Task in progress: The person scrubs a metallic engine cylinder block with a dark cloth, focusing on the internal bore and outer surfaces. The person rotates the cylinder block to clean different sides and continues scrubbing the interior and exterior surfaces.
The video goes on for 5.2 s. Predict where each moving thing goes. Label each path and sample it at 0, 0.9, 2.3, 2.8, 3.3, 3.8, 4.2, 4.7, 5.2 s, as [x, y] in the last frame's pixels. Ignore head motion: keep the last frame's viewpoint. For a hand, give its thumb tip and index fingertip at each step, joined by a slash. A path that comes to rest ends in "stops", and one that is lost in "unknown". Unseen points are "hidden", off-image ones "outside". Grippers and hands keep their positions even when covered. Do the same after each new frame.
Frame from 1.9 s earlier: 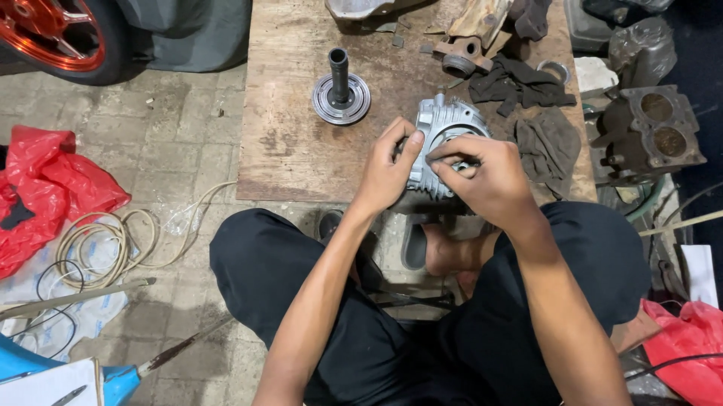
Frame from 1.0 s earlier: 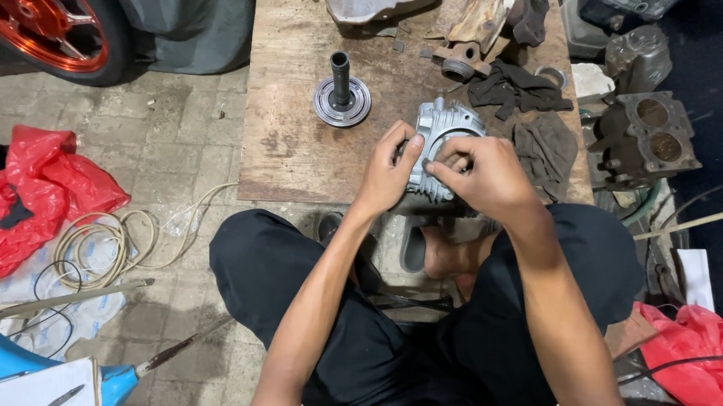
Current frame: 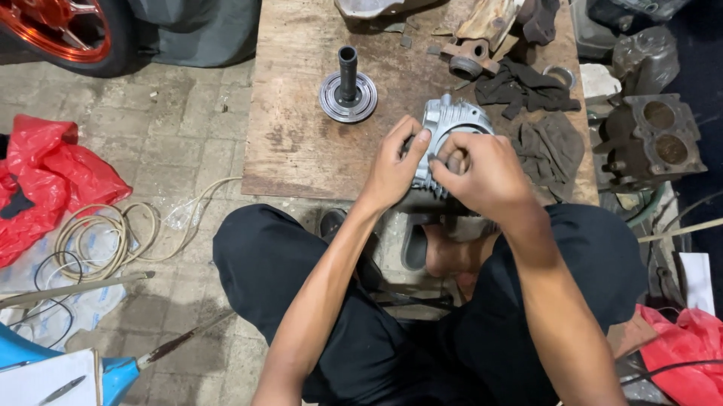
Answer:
small dark scrubbing cloth: [433, 160] [435, 147] [434, 161] [432, 160] [442, 155] [437, 165] [445, 160] [449, 165] [461, 161]
right hand: [439, 164]/[445, 166] [441, 155]/[445, 154] [447, 160]/[442, 164] [443, 163]/[445, 166] [448, 162]/[439, 149] [439, 164]/[438, 157] [452, 160]/[442, 154] [453, 162]/[441, 159] [473, 158]/[448, 147]

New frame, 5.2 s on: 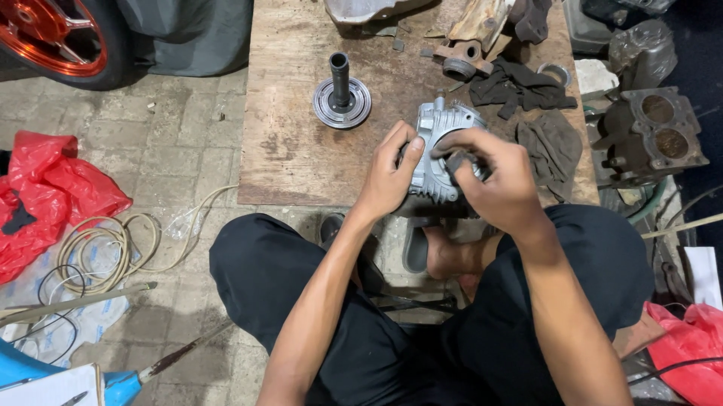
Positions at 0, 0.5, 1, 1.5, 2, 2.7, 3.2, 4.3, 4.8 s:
small dark scrubbing cloth: [455, 161] [472, 157] [486, 154] [436, 170] [441, 161] [431, 160] [428, 168] [429, 165] [429, 152]
right hand: [468, 158]/[442, 147] [483, 161]/[480, 147] [488, 165]/[485, 139] [438, 165]/[445, 163] [444, 158]/[440, 162] [427, 162]/[431, 156] [434, 165]/[431, 165] [431, 158]/[435, 157] [432, 150]/[439, 150]

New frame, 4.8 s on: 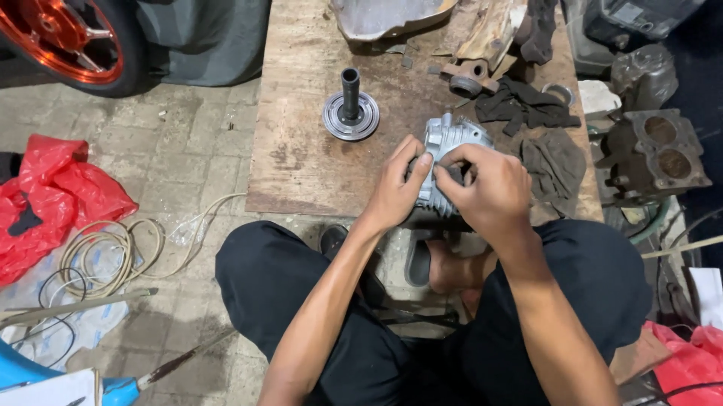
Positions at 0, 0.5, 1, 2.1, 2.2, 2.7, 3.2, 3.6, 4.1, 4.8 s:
small dark scrubbing cloth: [438, 167] [438, 174] [437, 186] [441, 162] [440, 170] [439, 178] [440, 168] [440, 165] [444, 152] [439, 159]
right hand: [441, 165]/[448, 166] [443, 176]/[449, 173] [444, 183]/[453, 186] [439, 162]/[449, 171] [439, 175]/[448, 177] [440, 173]/[451, 177] [446, 163]/[457, 179] [444, 160]/[457, 181] [443, 155]/[456, 171] [439, 158]/[451, 172]

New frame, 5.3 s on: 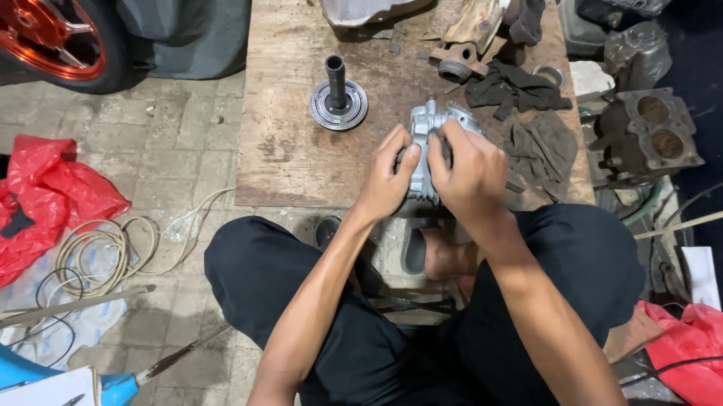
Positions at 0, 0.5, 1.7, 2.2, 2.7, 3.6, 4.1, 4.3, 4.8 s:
small dark scrubbing cloth: [435, 134] [427, 148] [429, 151] [461, 139] [433, 158] [441, 143] [439, 146] [437, 158] [441, 140]
left hand: [417, 143]/[411, 161] [414, 141]/[409, 159] [415, 141]/[409, 160] [419, 143]/[411, 162] [424, 146]/[419, 161] [426, 153]/[412, 163] stops
right hand: [430, 136]/[441, 145] [425, 148]/[436, 160] [426, 148]/[437, 160] [466, 141]/[457, 150] [436, 154]/[444, 172] [449, 140]/[447, 176] [443, 149]/[457, 184] [443, 154]/[449, 187] [445, 140]/[451, 175]

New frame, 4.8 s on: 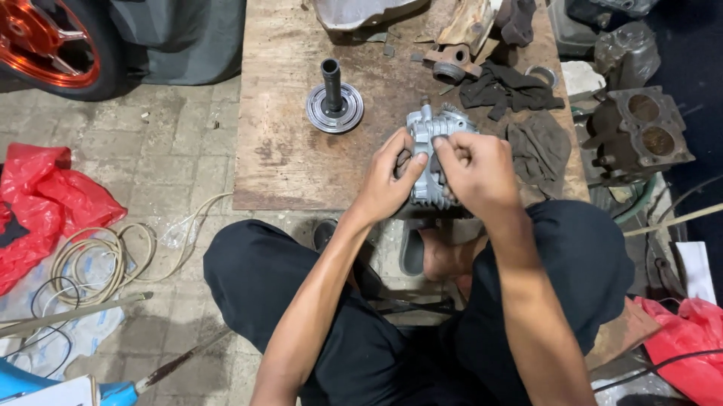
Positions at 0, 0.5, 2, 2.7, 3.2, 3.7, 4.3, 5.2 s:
silver engine cylinder block: [439, 157] [441, 153] [441, 153] [442, 149] [453, 153] [454, 148] [456, 155] [456, 161]
small dark scrubbing cloth: [438, 139] [433, 155] [433, 149] [476, 134] [473, 170] [466, 178] [465, 175] [451, 181]
left hand: [426, 150]/[415, 160] [426, 152]/[413, 161] [424, 147]/[413, 157] [415, 133]/[407, 145] [428, 145]/[417, 151] [428, 137]/[417, 144] [434, 145]/[416, 149] [452, 150]/[422, 165]
right hand: [442, 139]/[449, 174] [437, 158]/[448, 179] [436, 149]/[441, 164] [471, 137]/[483, 130] [470, 167]/[469, 165] [462, 178]/[463, 179] [466, 175]/[470, 171] [449, 186]/[455, 179]

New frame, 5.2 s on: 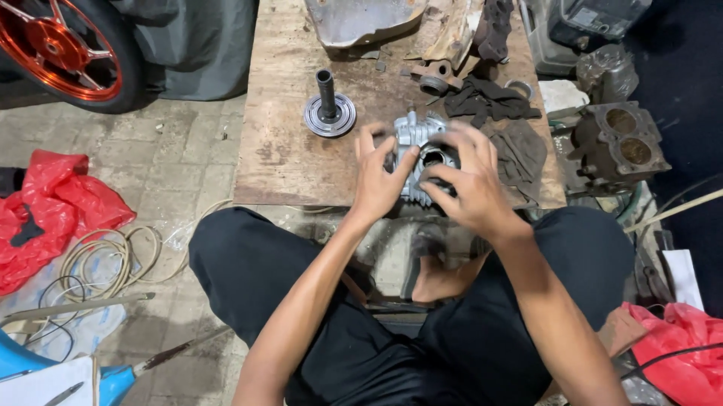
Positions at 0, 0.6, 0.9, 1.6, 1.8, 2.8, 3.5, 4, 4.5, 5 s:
small dark scrubbing cloth: [425, 178] [436, 177] [421, 176] [422, 175] [424, 178] [422, 179] [420, 179] [419, 179] [407, 168] [413, 175]
left hand: [421, 147]/[397, 163] [414, 143]/[414, 131] [412, 138]/[413, 125] [411, 139]/[413, 126] [411, 140]/[415, 129] [404, 137]/[407, 128] [404, 138]/[407, 133] [402, 135]/[406, 130] stops
right hand: [422, 183]/[428, 177] [433, 182]/[438, 175] [421, 178]/[428, 171] [420, 178]/[425, 170] [422, 182]/[429, 176] [421, 185]/[427, 174] [419, 182]/[426, 169] [417, 182]/[423, 170] [406, 173]/[418, 163] [410, 178]/[415, 152]

